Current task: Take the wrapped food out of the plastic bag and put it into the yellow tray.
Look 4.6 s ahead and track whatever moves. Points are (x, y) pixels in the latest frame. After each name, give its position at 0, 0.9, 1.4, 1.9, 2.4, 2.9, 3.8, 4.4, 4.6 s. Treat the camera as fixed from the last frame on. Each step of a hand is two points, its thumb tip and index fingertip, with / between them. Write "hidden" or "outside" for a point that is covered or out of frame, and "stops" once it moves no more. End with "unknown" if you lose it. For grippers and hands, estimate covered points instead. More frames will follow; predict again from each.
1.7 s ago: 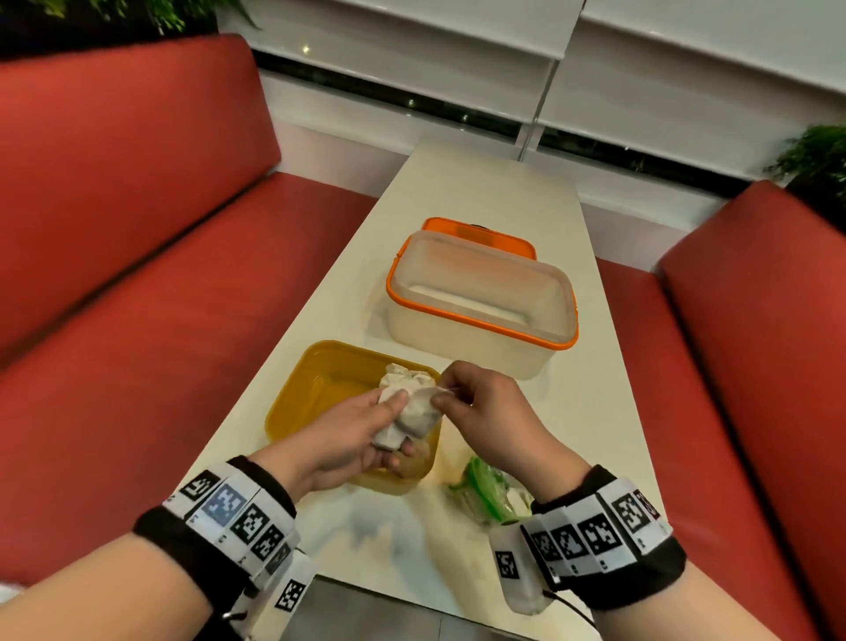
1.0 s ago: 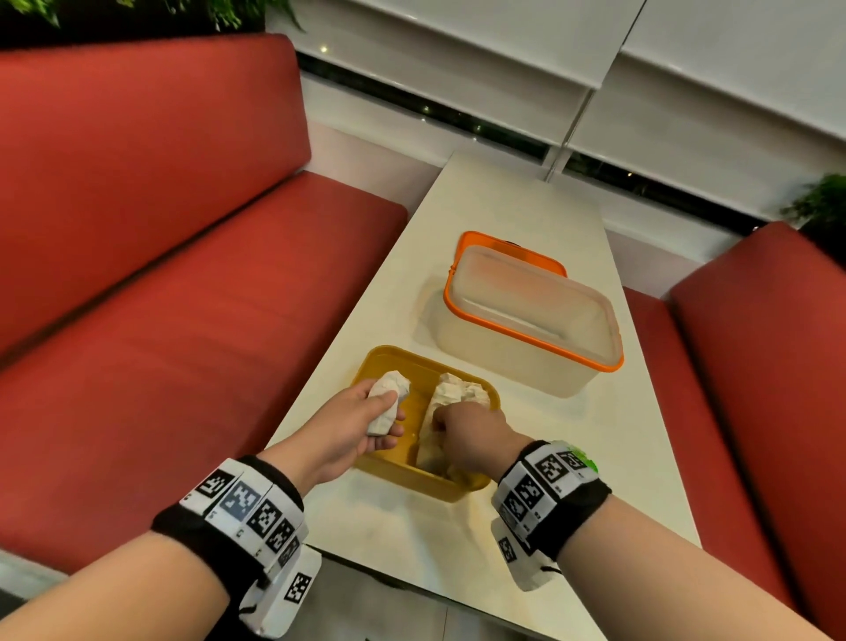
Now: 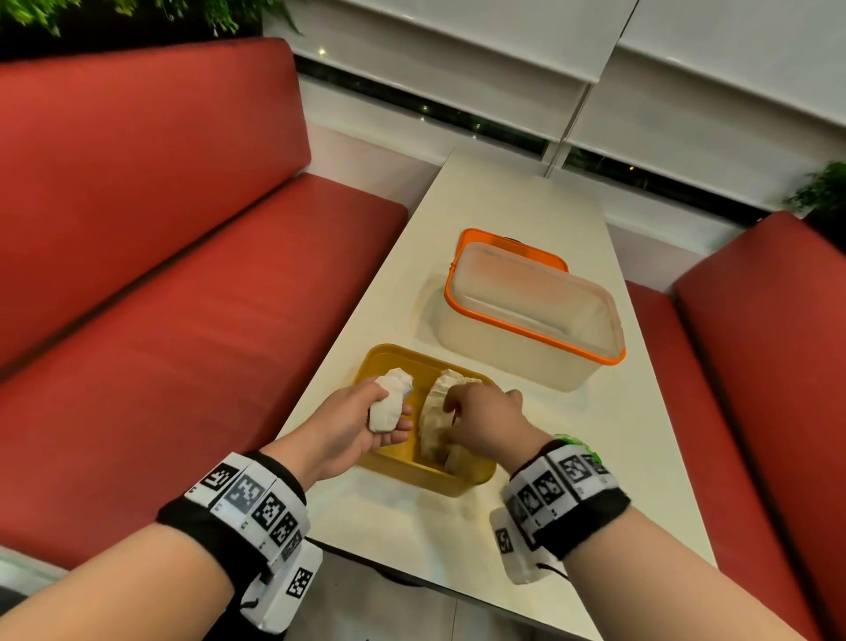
white wrapped food piece: (389, 399) (437, 393) (436, 444) (434, 441) (439, 455) hidden hidden hidden hidden
white wrapped food piece: hidden hidden (411, 385) (409, 396) (432, 403) (441, 449) (427, 451) (434, 448) (435, 455)
left hand: (385, 391)/(405, 384) (455, 417)/(455, 381) (415, 390)/(427, 383) (413, 397)/(418, 395) (444, 403)/(438, 405) (423, 403)/(419, 397) (415, 408)/(413, 402) (416, 408)/(414, 402) (423, 404)/(422, 399)
right hand: (442, 427)/(443, 408) (447, 405)/(452, 403) (450, 432)/(439, 431) (457, 431)/(445, 428) (434, 405)/(435, 382) (450, 426)/(441, 431) (428, 452)/(437, 443) (449, 438)/(442, 424) (472, 425)/(477, 417)

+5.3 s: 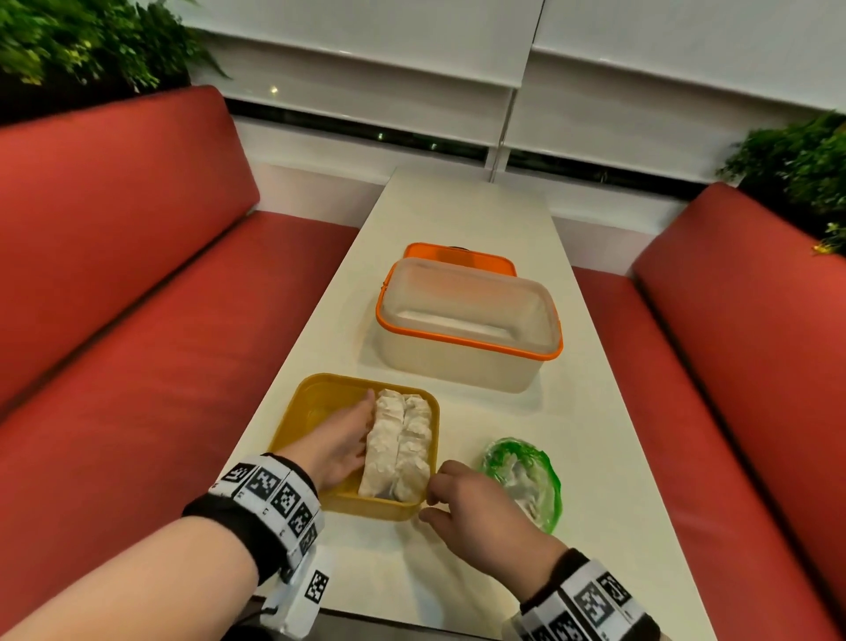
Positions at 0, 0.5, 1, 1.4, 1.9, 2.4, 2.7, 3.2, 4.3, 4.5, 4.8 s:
green and clear plastic bag: (525, 481) (514, 490) (526, 495) (528, 504) (535, 506) (523, 498) (519, 485) (512, 494) stops
left hand: (379, 392)/(385, 417) (457, 423)/(459, 411) (501, 505)/(505, 458) (497, 520)/(508, 456) (513, 540)/(519, 465) (510, 527)/(494, 445) (518, 517)/(478, 436) (523, 524)/(487, 451) (524, 528)/(484, 454) (524, 530)/(485, 457) (526, 523)/(501, 450)
right hand: (419, 505)/(424, 497) (538, 480)/(540, 480) (530, 496)/(532, 480) (525, 461)/(537, 449) (546, 471)/(534, 474) (532, 468)/(527, 468) (535, 495)/(527, 480) (549, 497)/(536, 483) (536, 519)/(529, 512) (538, 503)/(534, 503) (532, 504)/(536, 510)

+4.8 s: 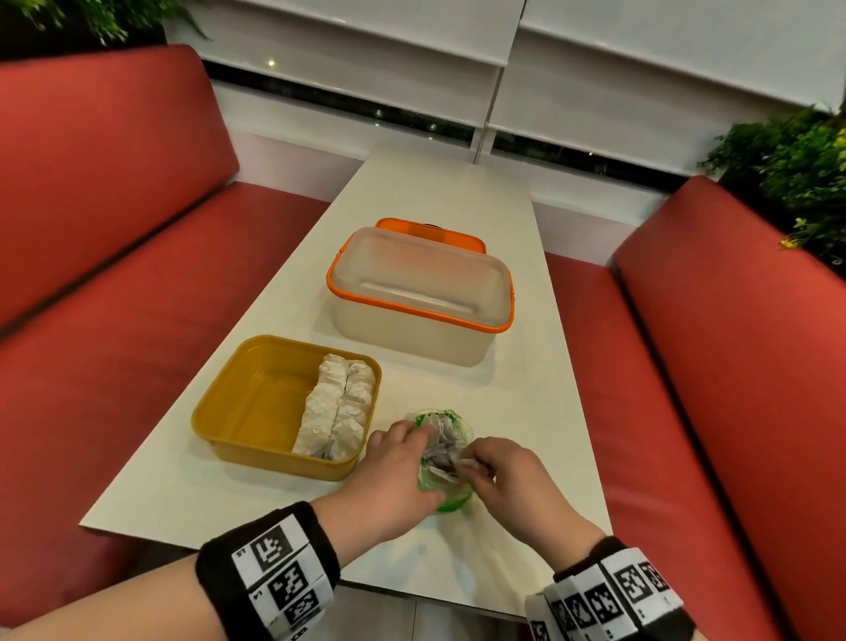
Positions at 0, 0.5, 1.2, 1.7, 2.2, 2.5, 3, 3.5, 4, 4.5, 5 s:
green and clear plastic bag: (443, 457) (433, 445) (437, 460) (434, 452) (431, 450) (429, 459) (436, 464) (368, 406) stops
white wrapped food piece: hidden hidden hidden hidden hidden hidden (456, 456) (410, 430) (315, 411) (306, 438) (304, 443)
white wrapped food piece: hidden hidden hidden hidden hidden hidden hidden (387, 435) (249, 389) (238, 390) (238, 393)
left hand: (449, 484)/(435, 416) (434, 497)/(433, 428) (434, 502)/(426, 439) (433, 495)/(427, 440) (428, 501)/(423, 449) (424, 508)/(419, 451) (431, 509)/(423, 443) (399, 442)/(409, 443) (259, 396)/(271, 392) (247, 393)/(260, 387) (246, 396)/(259, 391)
right hand: (459, 467)/(462, 473) (436, 498)/(450, 496) (455, 453)/(461, 463) (440, 480)/(446, 487) (429, 482)/(440, 476) (446, 468)/(445, 468) (477, 446)/(476, 459) (410, 429)/(414, 440) (323, 404)/(325, 405) (315, 431)/(309, 437) (315, 437)/(309, 449)

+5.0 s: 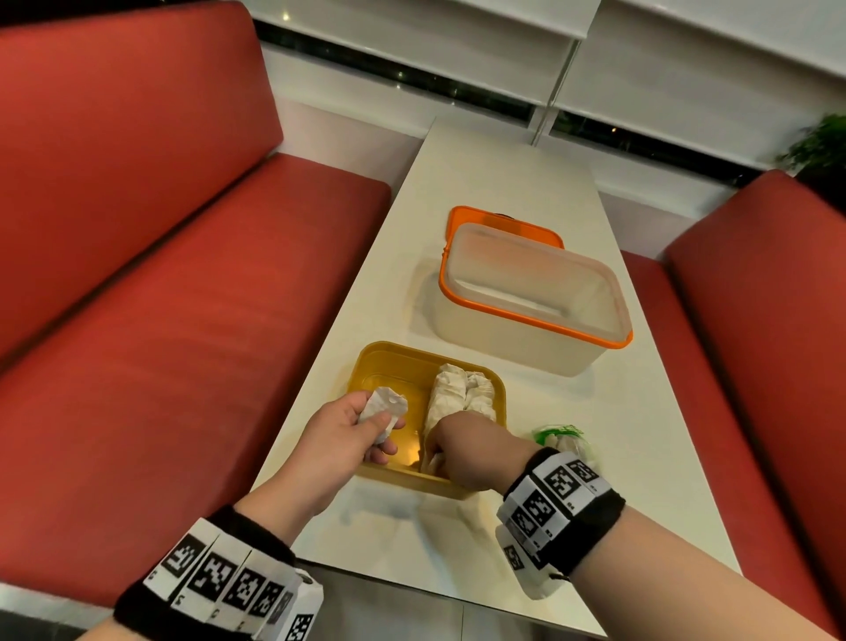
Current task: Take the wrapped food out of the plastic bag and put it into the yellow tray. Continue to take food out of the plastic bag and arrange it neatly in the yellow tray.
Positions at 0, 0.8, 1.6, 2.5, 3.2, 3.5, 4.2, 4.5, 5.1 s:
green and clear plastic bag: (563, 443) (563, 443) (563, 443) (563, 443) (563, 443) (563, 443) (560, 476) (555, 474) (549, 492)
white wrapped food piece: (383, 411) (383, 410) (386, 410) (446, 451) (441, 457) stops
left hand: (387, 413)/(401, 409) (388, 413)/(401, 411) (390, 413)/(403, 407) (425, 426)/(437, 415) (426, 419)/(433, 412) (451, 416)/(457, 409) (574, 493)/(578, 477) (575, 498)/(580, 484) (583, 480)/(584, 469)
right hand: (447, 455)/(437, 465) (435, 455)/(440, 462) (446, 442)/(446, 434) (456, 427)/(446, 429) (462, 426)/(457, 407) (586, 420)/(584, 420) (577, 443)/(581, 447) (575, 462)/(591, 472) (615, 456)/(609, 451)

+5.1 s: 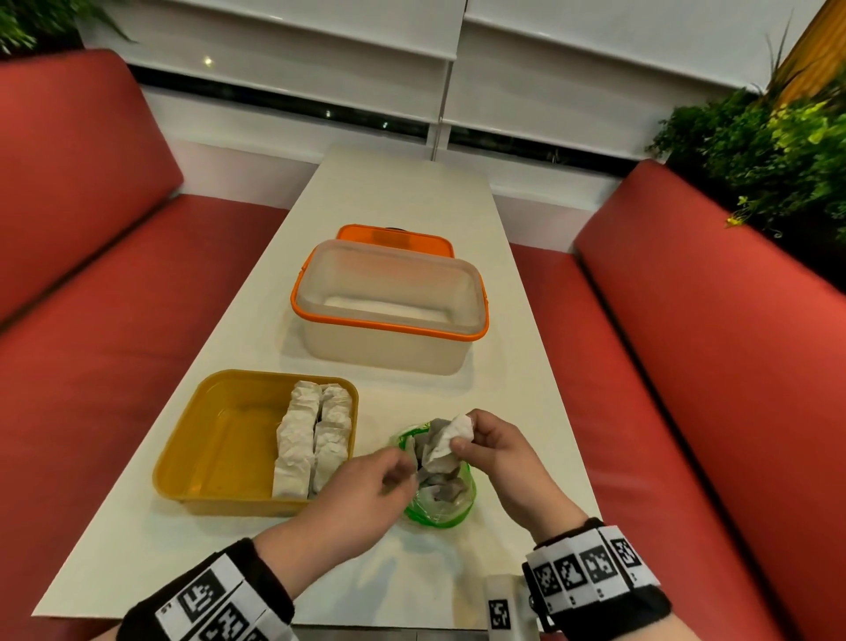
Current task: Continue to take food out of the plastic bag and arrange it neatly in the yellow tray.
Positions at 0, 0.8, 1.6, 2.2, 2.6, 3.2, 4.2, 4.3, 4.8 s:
white wrapped food piece: (449, 440) (471, 431) (344, 457) (278, 445) (253, 418) (271, 390) (269, 404) stops
left hand: (418, 475)/(422, 465) (431, 440)/(424, 449) (349, 491)/(356, 478) (273, 485)/(286, 474) (249, 449)/(250, 443) (237, 447)/(236, 442) (241, 446)/(240, 444) (241, 447)/(241, 443) (276, 459)/(277, 449)
right hand: (448, 446)/(448, 442) (476, 430)/(493, 437) (352, 455)/(353, 461) (268, 439)/(272, 434) (229, 411)/(226, 421) (258, 370)/(256, 377) (269, 381)/(261, 381) (270, 377)/(261, 377) (409, 416)/(408, 406)

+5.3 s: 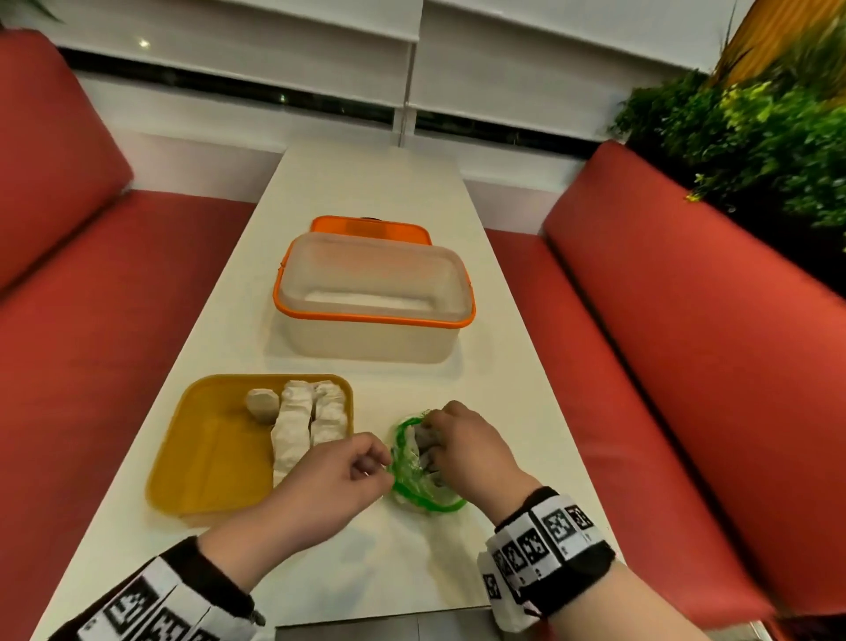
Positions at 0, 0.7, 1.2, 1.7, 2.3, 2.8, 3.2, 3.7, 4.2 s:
white wrapped food piece: hidden (431, 437) (434, 431) (446, 430) (439, 456) (403, 415) (364, 436) (325, 440) (260, 442)
left hand: (390, 474)/(392, 466) (433, 484)/(434, 468) (432, 485)/(432, 468) (449, 447)/(442, 443) (429, 462)/(431, 467) (413, 411)/(433, 406) (378, 425)/(392, 430) (345, 443)/(354, 427) (276, 446)/(279, 428)
right hand: (441, 443)/(426, 422) (435, 437)/(440, 435) (434, 434)/(444, 427) (455, 423)/(464, 416) (431, 477)/(421, 436) (395, 417)/(401, 415) (374, 425)/(370, 391) (336, 411)/(336, 409) (282, 421)/(274, 419)

